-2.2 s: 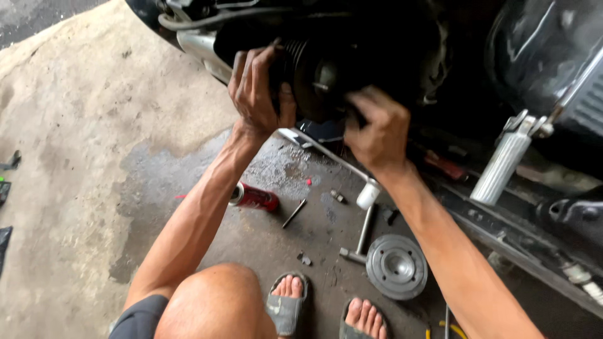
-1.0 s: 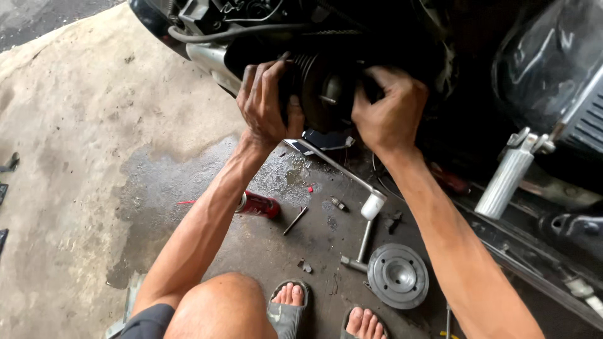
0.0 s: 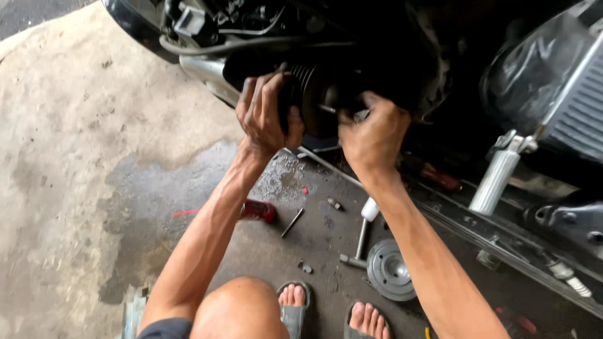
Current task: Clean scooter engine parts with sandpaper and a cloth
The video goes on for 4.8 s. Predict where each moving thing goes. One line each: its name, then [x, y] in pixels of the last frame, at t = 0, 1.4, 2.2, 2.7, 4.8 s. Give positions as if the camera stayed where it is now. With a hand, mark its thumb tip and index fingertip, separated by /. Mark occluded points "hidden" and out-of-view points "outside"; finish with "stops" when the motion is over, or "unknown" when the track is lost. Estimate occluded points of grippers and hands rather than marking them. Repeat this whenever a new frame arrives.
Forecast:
small dark piece of sandpaper: [356, 105] [435, 226] hidden hidden hidden
left hand: [300, 109]/[293, 73] [292, 118]/[289, 84] outside outside outside
right hand: [348, 110]/[350, 108] [419, 214]/[422, 209] outside unknown

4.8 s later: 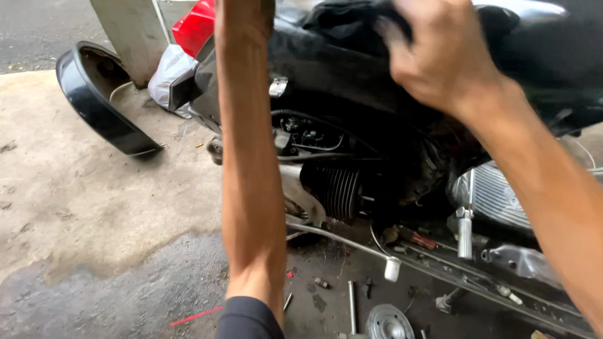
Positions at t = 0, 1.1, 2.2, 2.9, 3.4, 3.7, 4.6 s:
black cloth: hidden [526, 253] [527, 251] [531, 293] [496, 291] [404, 224] [391, 275]
left hand: outside [461, 213]/[465, 210] [495, 193]/[508, 205] [496, 264]/[502, 271] [492, 295]/[483, 267] [402, 313]/[398, 285] [341, 186]/[352, 182]

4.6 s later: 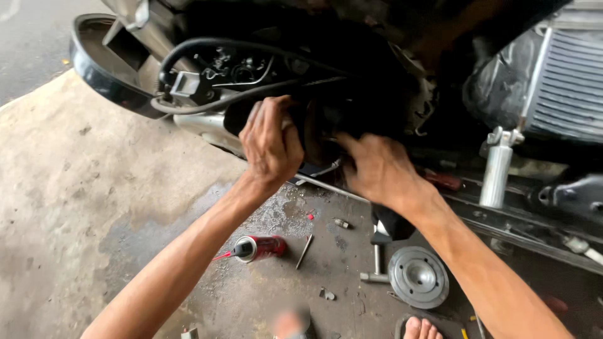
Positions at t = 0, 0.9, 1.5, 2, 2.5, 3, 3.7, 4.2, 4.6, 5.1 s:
black cloth: [388, 215] [383, 210] [388, 222] [380, 206] [376, 207] [365, 165] [319, 210] [339, 215] [348, 210] [374, 177]
left hand: [286, 116]/[299, 108] [288, 119]/[303, 111] [290, 119]/[303, 109] [294, 117]/[305, 107] [275, 148]/[271, 136] [245, 152]/[217, 145] [234, 171]/[218, 159] [293, 180]/[268, 148] [332, 161]/[300, 103] [330, 169]/[303, 109]
right hand: [348, 165]/[338, 139] [347, 165]/[341, 130] [354, 174]/[345, 140] [348, 163]/[346, 117] [355, 172]/[346, 142] [360, 171]/[365, 138] [333, 240]/[317, 229] [356, 238]/[335, 230] [357, 230]/[343, 219] [373, 197]/[367, 169]

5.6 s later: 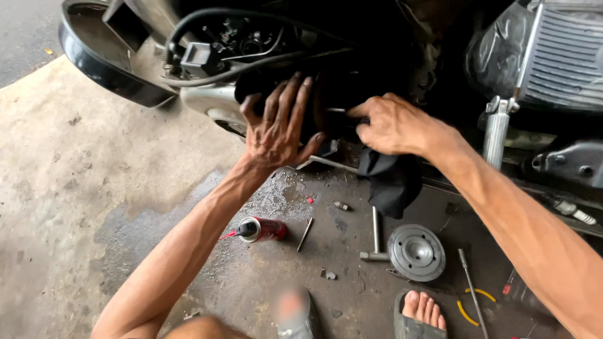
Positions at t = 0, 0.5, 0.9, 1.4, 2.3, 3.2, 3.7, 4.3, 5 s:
black cloth: [389, 177] [398, 174] [407, 170] [381, 152] [366, 141] [363, 153] [363, 116] [356, 95] [354, 132]
right hand: [356, 124]/[346, 123] [380, 136]/[390, 134] [363, 109]/[357, 109] [334, 104]/[333, 106] [332, 98]/[335, 104] [333, 107]/[336, 110] [355, 91]/[353, 84] [344, 84]/[347, 91] [346, 88]/[355, 96]

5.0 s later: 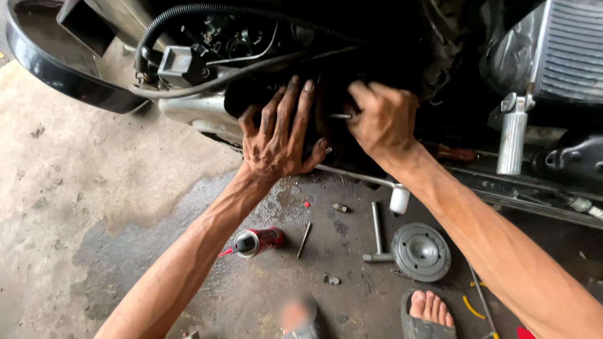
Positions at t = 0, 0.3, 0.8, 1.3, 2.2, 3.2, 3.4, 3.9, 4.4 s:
black cloth: [356, 141] [415, 161] [364, 152] [352, 150] [342, 136] [355, 127] [349, 129] [346, 133] [389, 134]
left hand: [323, 140]/[312, 82] [320, 142]/[307, 94] [324, 144]/[310, 90] [326, 147]/[311, 92] [325, 150]/[309, 91] [326, 148]/[314, 91] [327, 150]/[315, 93] [326, 154]/[314, 96] [323, 149]/[310, 96]
right hand: [346, 94]/[356, 103] [412, 133]/[421, 131] [346, 103]/[356, 106] [339, 99]/[359, 111] [336, 95]/[351, 107] [347, 97]/[351, 95] [339, 101]/[356, 104] [338, 106]/[354, 112] [379, 142]/[391, 132]

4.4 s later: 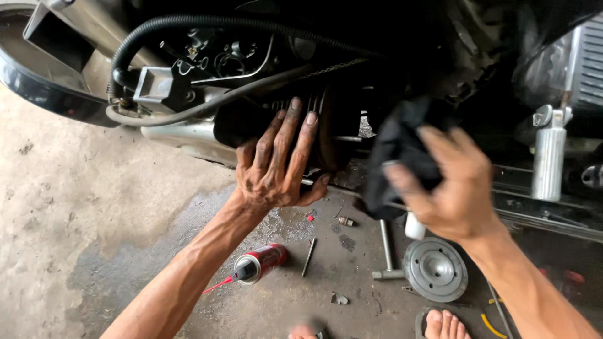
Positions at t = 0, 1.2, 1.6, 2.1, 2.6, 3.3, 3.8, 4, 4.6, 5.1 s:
black cloth: [403, 155] [363, 161] [360, 171] [362, 166] [354, 160] [359, 165] [373, 158] [372, 173] [399, 162] [401, 181]
left hand: [329, 177]/[313, 117] [340, 176]/[318, 112] [338, 173]/[316, 113] [337, 175]/[314, 113] [338, 169]/[321, 112] [339, 173]/[317, 112] [343, 178]/[310, 113] [344, 177]/[310, 111] [339, 171]/[317, 121] [334, 173]/[323, 120]
right hand: [393, 165]/[405, 151] [339, 135]/[343, 135] [336, 121]/[344, 127] [340, 119]/[336, 122] [344, 117]/[341, 123] [355, 112]/[366, 138] [373, 130]/[364, 123] [362, 151]/[364, 146] [387, 165]/[386, 139] [374, 174]/[351, 117]

